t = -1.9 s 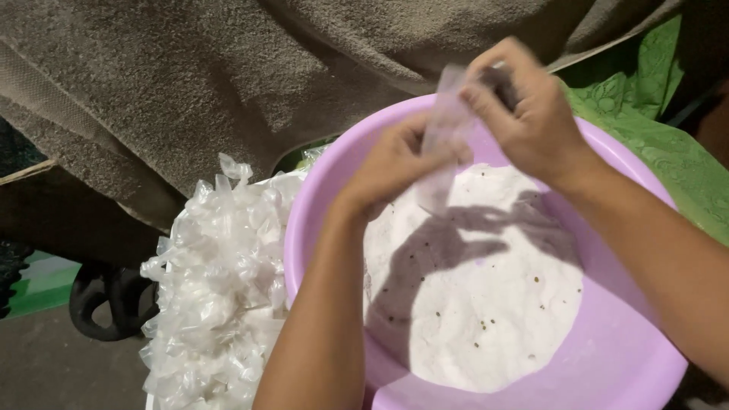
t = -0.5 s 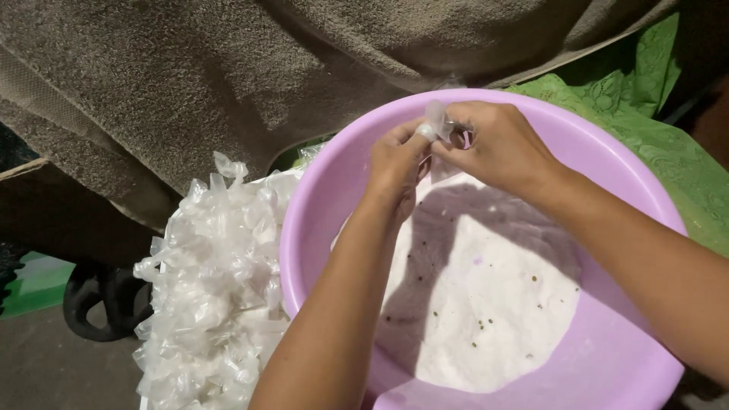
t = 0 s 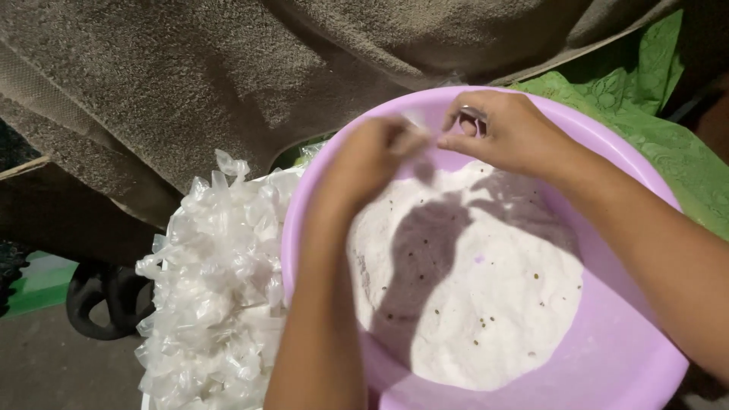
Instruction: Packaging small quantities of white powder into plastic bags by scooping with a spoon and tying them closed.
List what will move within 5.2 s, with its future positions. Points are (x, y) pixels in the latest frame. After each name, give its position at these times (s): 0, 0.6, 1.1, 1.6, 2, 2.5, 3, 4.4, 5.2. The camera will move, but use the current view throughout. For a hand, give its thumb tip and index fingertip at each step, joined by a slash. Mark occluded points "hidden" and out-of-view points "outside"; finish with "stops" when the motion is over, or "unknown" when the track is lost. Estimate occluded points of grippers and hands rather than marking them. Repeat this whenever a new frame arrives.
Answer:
metal spoon: (474, 118) (538, 116) (552, 101) (545, 89) (555, 92) (565, 90) (631, 26) (441, 204) (449, 240)
stack of empty clear plastic bags: hidden (456, 76) (456, 76) (456, 76) (397, 92) (373, 64) (485, 105) (461, 174) (461, 174)
small clear plastic bag: hidden hidden hidden hidden hidden hidden hidden (329, 94) (411, 153)
left hand: (439, 151)/(430, 152) (289, 340)/(294, 341) (327, 131)/(338, 129) (336, 152)/(348, 145) (337, 139)/(343, 109) (267, 31)/(275, 29) (308, 72)/(318, 76) (320, 56)/(314, 56) (412, 145)/(411, 154)
right hand: (447, 144)/(449, 128) (483, 68)/(485, 69) (507, 41)/(505, 50) (498, 44)/(488, 52) (508, 44)/(497, 59) (526, 40)/(514, 65) (599, 7)/(581, 12) (436, 189)/(443, 200) (438, 215)/(447, 235)

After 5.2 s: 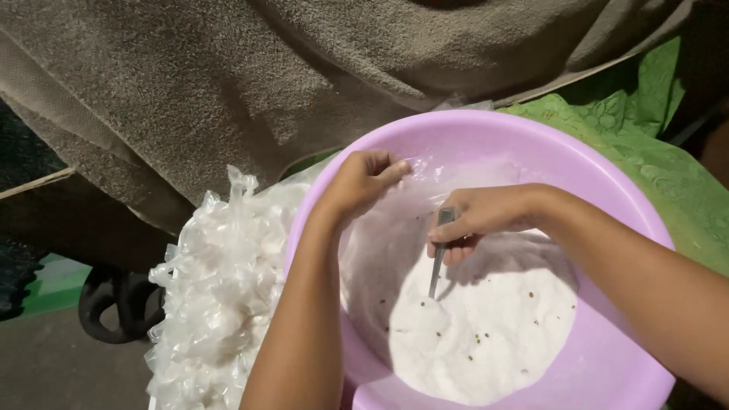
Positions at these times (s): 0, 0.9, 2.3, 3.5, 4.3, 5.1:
metal spoon: (437, 262) (502, 114) (503, 112) (472, 247) (524, 99) (500, 101)
small clear plastic bag: (404, 177) (390, 183) (397, 190) (402, 210) (398, 180) (390, 193)
left hand: (405, 169)/(405, 177) (391, 156)/(366, 180) (402, 174)/(387, 201) (404, 218)/(404, 210) (396, 168)/(382, 188) (381, 139)/(403, 174)
right hand: (427, 238)/(436, 257) (542, 52)/(518, 92) (536, 51)/(514, 89) (460, 222)/(478, 242) (571, 32)/(542, 77) (538, 48)/(506, 84)

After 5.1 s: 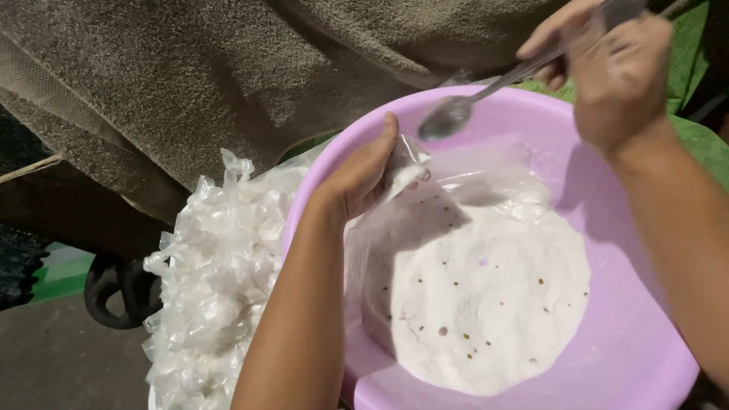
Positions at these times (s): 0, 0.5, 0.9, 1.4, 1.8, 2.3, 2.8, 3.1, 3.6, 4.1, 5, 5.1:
metal spoon: (526, 68) (515, 96) (490, 132) (570, 126) (544, 200) (485, 124) (495, 118) (547, 134) (566, 125) (564, 129) (539, 151) (536, 148)
small clear plastic bag: (401, 173) (405, 141) (417, 156) (450, 117) (441, 148) (433, 119) (445, 135) (398, 132) (203, 234) hidden hidden hidden
left hand: (392, 114)/(415, 152) (400, 108)/(421, 123) (429, 98)/(441, 64) (425, 151)/(400, 159) (431, 117)/(432, 117) (424, 130)/(416, 117) (462, 147)/(461, 158) (390, 101)/(397, 123) (202, 220)/(200, 227) (377, 171)/(382, 172) (452, 132)/(458, 149) (476, 139)/(466, 121)
right hand: (575, 4)/(533, 49) (553, 16)/(521, 79) (434, 126)/(450, 122) (523, 78)/(505, 74) (450, 169)/(441, 162) (435, 149)/(445, 129) (464, 133)/(461, 126) (487, 79)/(487, 74) (517, 58)/(509, 58) (518, 54)/(512, 54) (469, 117)/(476, 123) (466, 116)/(477, 120)

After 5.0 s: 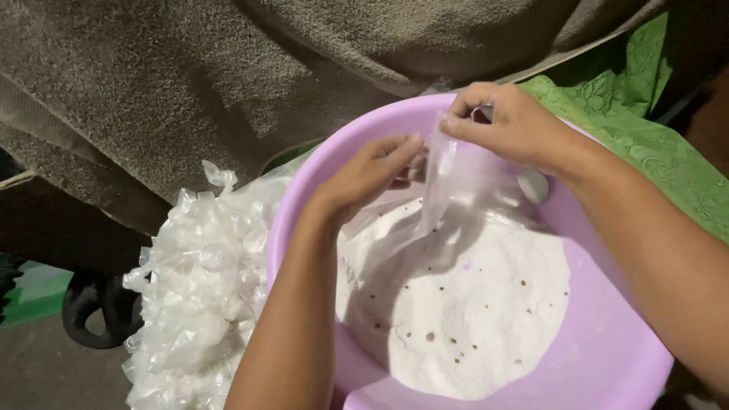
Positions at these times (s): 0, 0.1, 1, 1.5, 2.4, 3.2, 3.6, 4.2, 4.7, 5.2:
metal spoon: (513, 157) (510, 154) (441, 206) (443, 206) (481, 87) (492, 130) (523, 121) (501, 179) (496, 138) (472, 117)
small clear plastic bag: (436, 177) (435, 178) (332, 131) (362, 155) (396, 158) (410, 139) (452, 109) (390, 132) (417, 125) (435, 122)
left hand: (429, 140)/(437, 156) (451, 147)/(443, 129) (325, 84)/(334, 103) (369, 123)/(366, 130) (389, 122)/(377, 170) (403, 88)/(423, 63) (439, 186)/(439, 181) (375, 99)/(372, 99) (394, 149)/(411, 127) (430, 134)/(424, 130)
right hand: (445, 126)/(452, 132) (442, 125)/(453, 128) (441, 151)/(439, 173) (444, 120)/(454, 151) (524, 15)/(499, 54) (450, 93)/(443, 86) (491, 58)/(501, 58) (429, 166)/(441, 186) (439, 113)/(453, 80) (437, 133)/(451, 128)

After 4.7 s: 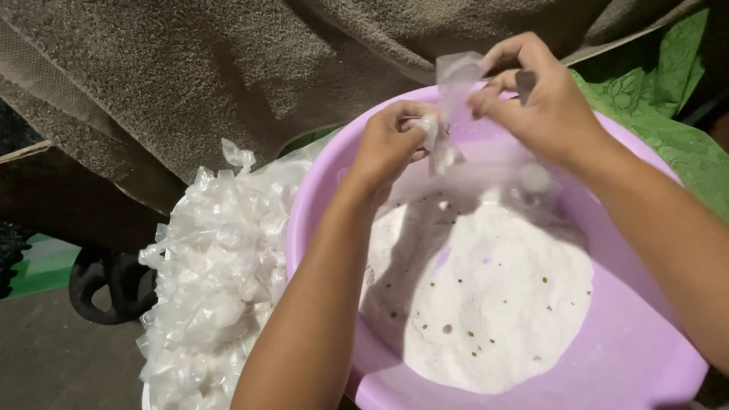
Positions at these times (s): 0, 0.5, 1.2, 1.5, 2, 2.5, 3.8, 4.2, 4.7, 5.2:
metal spoon: (530, 131) (502, 108) (533, 139) (538, 137) (556, 129) (554, 132) (489, 188) (462, 273) (466, 244) (513, 135)
small clear plastic bag: (444, 114) (461, 113) (199, 206) hidden hidden hidden hidden hidden hidden hidden
small clear plastic bag: hidden hidden hidden hidden hidden (431, 180) (387, 116) (410, 124) (417, 132) (404, 151)
left hand: (417, 139)/(437, 117) (455, 125)/(448, 121) (227, 209)/(216, 227) (269, 340)/(250, 360) (459, 161)/(463, 157) (423, 177)/(416, 186) (392, 94)/(388, 98) (414, 99)/(417, 123) (421, 115)/(418, 133) (408, 120)/(368, 153)
right hand: (470, 102)/(488, 68) (463, 124)/(478, 119) (467, 116)/(472, 111) (479, 98)/(480, 91) (502, 81)/(498, 79) (482, 100)/(488, 106) (479, 143)/(495, 169) (445, 242)/(454, 254) (453, 207)/(457, 220) (530, 56)/(518, 102)

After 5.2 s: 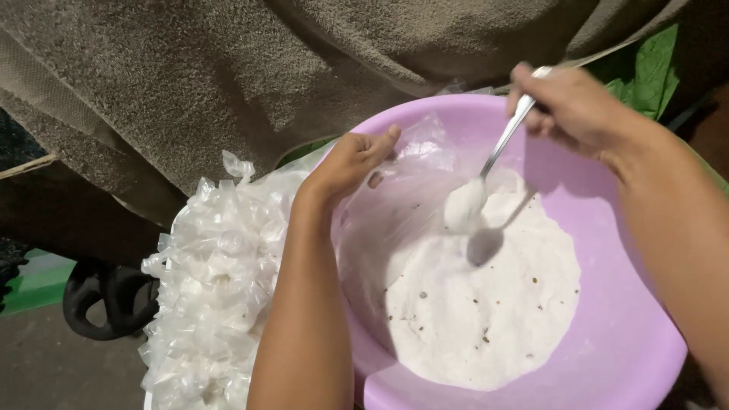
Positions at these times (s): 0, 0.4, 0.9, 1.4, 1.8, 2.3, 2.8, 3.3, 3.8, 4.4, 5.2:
metal spoon: (501, 143) (544, 87) (528, 75) (515, 128) (552, 111) (540, 130) (499, 176) (498, 108) (484, 115) (503, 101) (553, 119)
small clear plastic bag: (399, 159) (402, 168) (419, 172) (432, 163) (477, 146) (437, 139) (425, 121) (423, 138) (446, 109) (379, 132) hidden
left hand: (401, 130)/(364, 162) (406, 142)/(378, 173) (424, 145)/(399, 171) (434, 127)/(458, 142) (454, 207)/(470, 192) (430, 157)/(389, 160) (415, 100)/(415, 92) (419, 138)/(422, 120) (446, 123)/(444, 117) (382, 103)/(382, 131) (450, 194)/(445, 187)
right hand: (514, 69)/(505, 112) (607, 1)/(581, 54) (608, 3)/(571, 39) (486, 89)/(457, 75) (522, 56)/(527, 58) (460, 146)/(479, 142) (439, 160)/(430, 160) (447, 128)/(453, 90) (459, 124)/(456, 118) (457, 103)/(458, 97) (534, 43)/(534, 47)

